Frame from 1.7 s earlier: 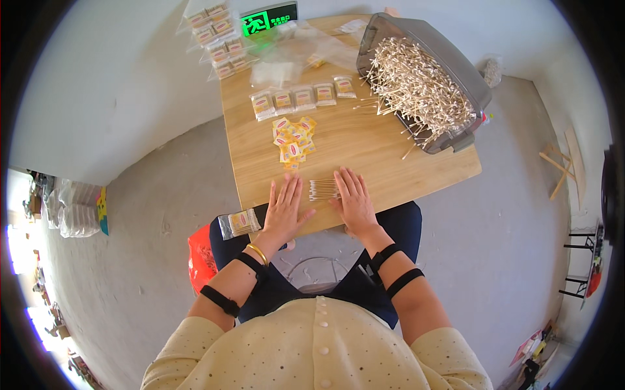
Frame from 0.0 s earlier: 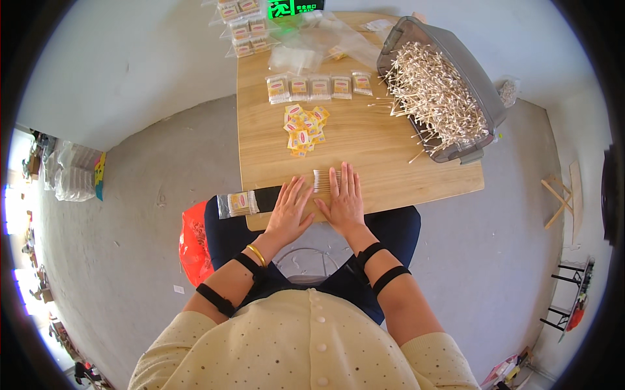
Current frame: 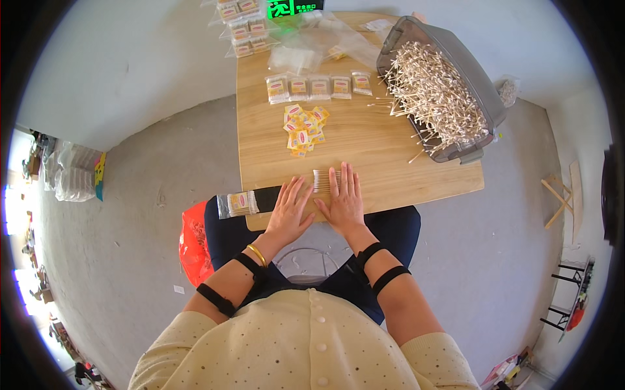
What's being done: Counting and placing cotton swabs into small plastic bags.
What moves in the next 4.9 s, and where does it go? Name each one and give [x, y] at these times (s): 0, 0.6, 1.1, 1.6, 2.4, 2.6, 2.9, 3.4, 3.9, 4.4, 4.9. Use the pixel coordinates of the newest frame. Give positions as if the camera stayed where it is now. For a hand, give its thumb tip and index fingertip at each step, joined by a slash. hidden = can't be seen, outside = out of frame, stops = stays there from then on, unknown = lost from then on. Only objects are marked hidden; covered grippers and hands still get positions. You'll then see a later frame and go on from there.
small bunch of cotton swabs: [328, 181] [328, 181] [328, 181] [328, 181] [331, 181] [299, 190] [267, 199] [265, 200] [262, 199] [253, 202] hidden
left hand: [313, 214]/[313, 186] [317, 211]/[312, 183] [318, 204]/[312, 180] [317, 199]/[312, 177] [256, 184]/[245, 165] [221, 187]/[216, 184] [229, 185]/[237, 204] [228, 187]/[241, 194] [221, 184]/[232, 200] [231, 185]/[231, 199] [234, 194]/[241, 196]

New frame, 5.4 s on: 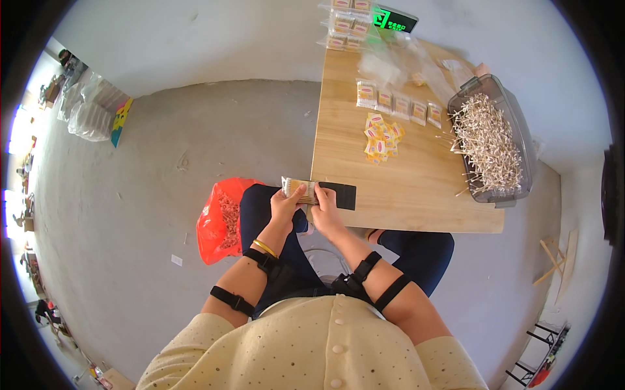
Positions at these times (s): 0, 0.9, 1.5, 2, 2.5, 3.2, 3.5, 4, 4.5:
small labeled plastic bag of cotton swabs: [300, 191] [294, 189] [327, 202] [407, 251] [420, 243] [412, 228] [406, 219] [380, 205] [371, 210]
left hand: [303, 186]/[301, 185] [295, 182]/[294, 182] [314, 204]/[317, 187] [394, 239]/[397, 228] [399, 222]/[399, 210] [392, 208]/[394, 201] [388, 200]/[389, 195] [369, 195]/[361, 196] [365, 201]/[358, 192]
right hand: [314, 206]/[314, 183] [308, 199]/[303, 194] [336, 192]/[340, 188] [415, 252]/[419, 235] [421, 226]/[419, 212] [417, 211]/[415, 205] [410, 204]/[408, 200] [381, 199]/[383, 199] [368, 207]/[375, 210]

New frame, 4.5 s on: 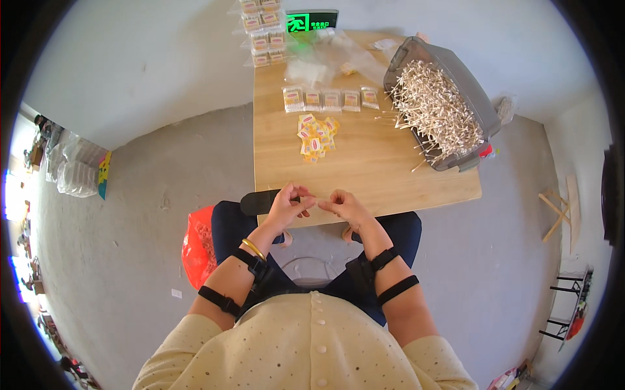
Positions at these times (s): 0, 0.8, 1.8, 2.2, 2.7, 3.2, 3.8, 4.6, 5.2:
small labeled plastic bag of cotton swabs: [316, 206] [317, 201] [330, 206] [334, 207] [331, 220] [324, 218] [310, 197] [274, 168] [240, 174]
left hand: [313, 199]/[306, 192] [325, 214]/[325, 205] [327, 215]/[322, 203] [335, 224]/[326, 209] [335, 229]/[341, 208] [329, 226]/[333, 204] [308, 208]/[305, 179] [269, 192]/[273, 161] [252, 196]/[255, 167]
right hand: [318, 204]/[329, 206] [324, 199]/[327, 197] [329, 224]/[321, 206] [327, 226]/[319, 212] [331, 219]/[323, 209] [336, 217]/[326, 208] [341, 204]/[334, 206] unknown

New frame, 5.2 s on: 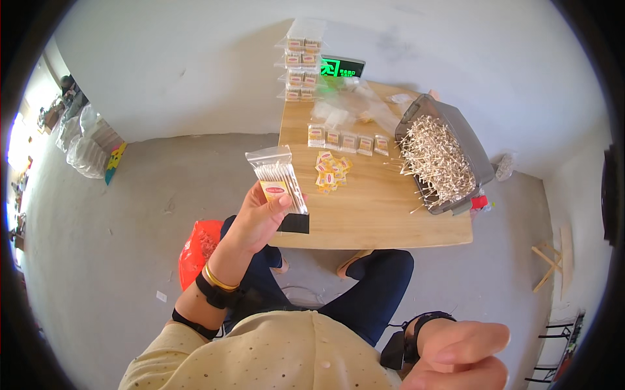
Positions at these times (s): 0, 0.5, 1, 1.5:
left hand: [284, 201]/[289, 179] [263, 180]/[279, 166] [262, 170]/[275, 166] [263, 166]/[275, 164]
right hand: outside outside outside [333, 374]/[310, 374]

